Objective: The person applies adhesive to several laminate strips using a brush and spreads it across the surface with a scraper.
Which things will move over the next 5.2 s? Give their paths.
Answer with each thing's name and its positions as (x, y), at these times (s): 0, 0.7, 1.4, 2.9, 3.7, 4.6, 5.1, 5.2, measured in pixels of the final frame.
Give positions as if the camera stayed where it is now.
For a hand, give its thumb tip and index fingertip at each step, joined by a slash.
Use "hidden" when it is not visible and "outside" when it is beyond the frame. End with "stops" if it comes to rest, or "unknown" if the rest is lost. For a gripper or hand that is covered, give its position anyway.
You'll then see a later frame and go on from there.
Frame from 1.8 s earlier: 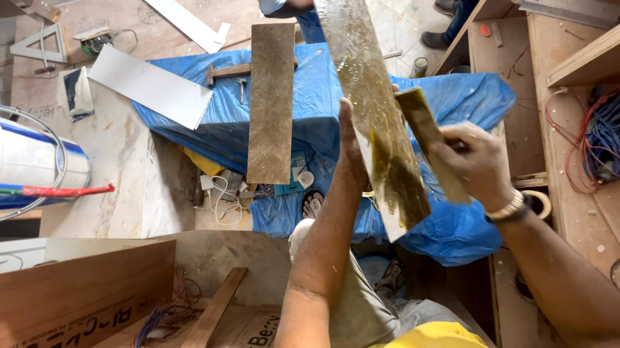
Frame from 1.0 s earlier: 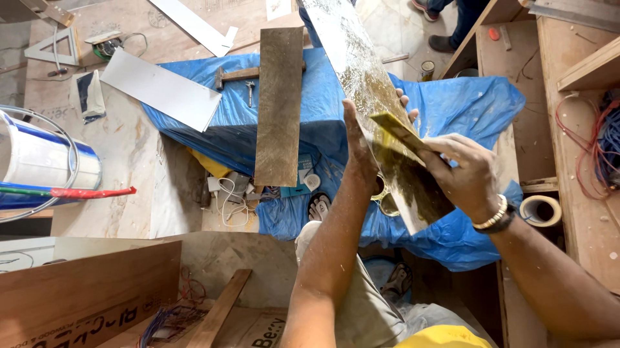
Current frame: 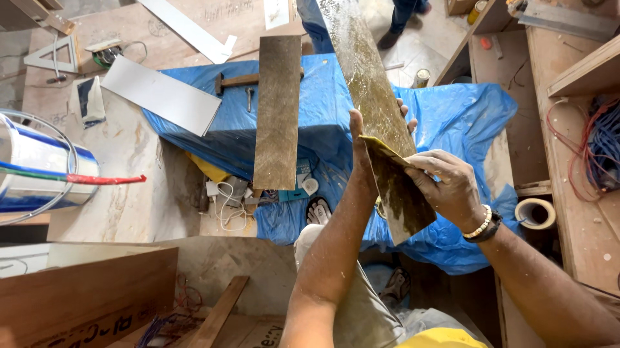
glue-coated brown laminate strip: (375, 111) (395, 100) (375, 115) (368, 120) (344, 116) (381, 102) (367, 111) (364, 105)
narrow laminate scraper with yellow glue edge: (396, 162) (423, 172) (446, 198) (423, 189) (424, 235) (437, 195) (408, 237) (430, 238)
left hand: (347, 113)/(393, 104) (331, 112)/(356, 103) (331, 111)/(342, 107) (332, 111)/(366, 104) (315, 118)/(327, 112) (333, 116)/(373, 109) (317, 115)/(348, 107) (316, 112)/(350, 101)
right hand: (405, 171)/(405, 161) (424, 181)/(424, 175) (447, 192)/(441, 184) (428, 203)/(425, 189) (433, 240)/(430, 226) (438, 203)/(438, 193) (422, 247)/(417, 234) (435, 242)/(433, 231)

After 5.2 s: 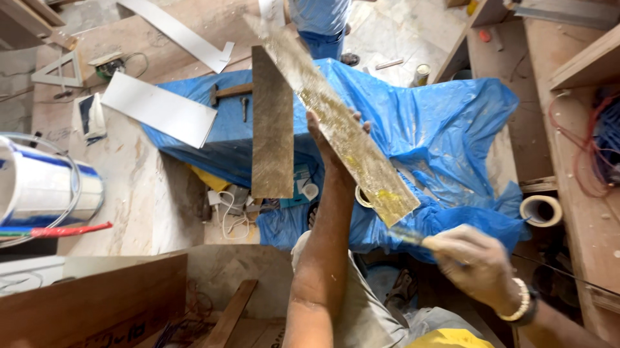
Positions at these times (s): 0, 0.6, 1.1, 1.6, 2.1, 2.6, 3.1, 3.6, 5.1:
glue-coated brown laminate strip: (335, 124) (344, 122) (323, 120) (384, 138) (435, 182) (414, 194) (413, 206) stops
narrow laminate scraper with yellow glue edge: (424, 243) (386, 194) (418, 257) (499, 218) (522, 262) (549, 245) outside (580, 217) (445, 191)
left hand: (306, 119)/(339, 105) (327, 122)/(349, 115) (300, 121)/(330, 108) (354, 132)/(396, 128) (408, 180)/(426, 176) (403, 189)/(404, 192) (392, 171)/(391, 169) (368, 187)/(356, 176) (405, 196)/(387, 177)
right hand: (429, 246)/(427, 235) (398, 207)/(394, 194) (430, 261)/(424, 246) (509, 214)/(494, 201) (538, 257)/(531, 245) (570, 246)/(555, 227) outside (619, 206)/(591, 191) (460, 185)/(460, 178)

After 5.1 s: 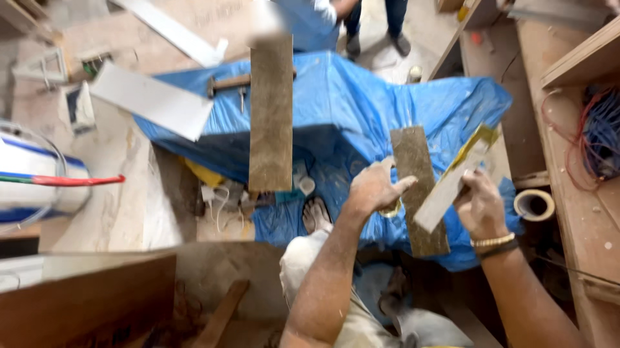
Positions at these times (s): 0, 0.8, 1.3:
narrow laminate scraper with yellow glue edge: (455, 178) (430, 185) (448, 202)
left hand: (418, 181)/(399, 165) (403, 140)/(385, 135) (401, 151)/(382, 144)
right hand: (470, 172)/(471, 165) (434, 184)/(434, 192) (453, 208)/(447, 206)

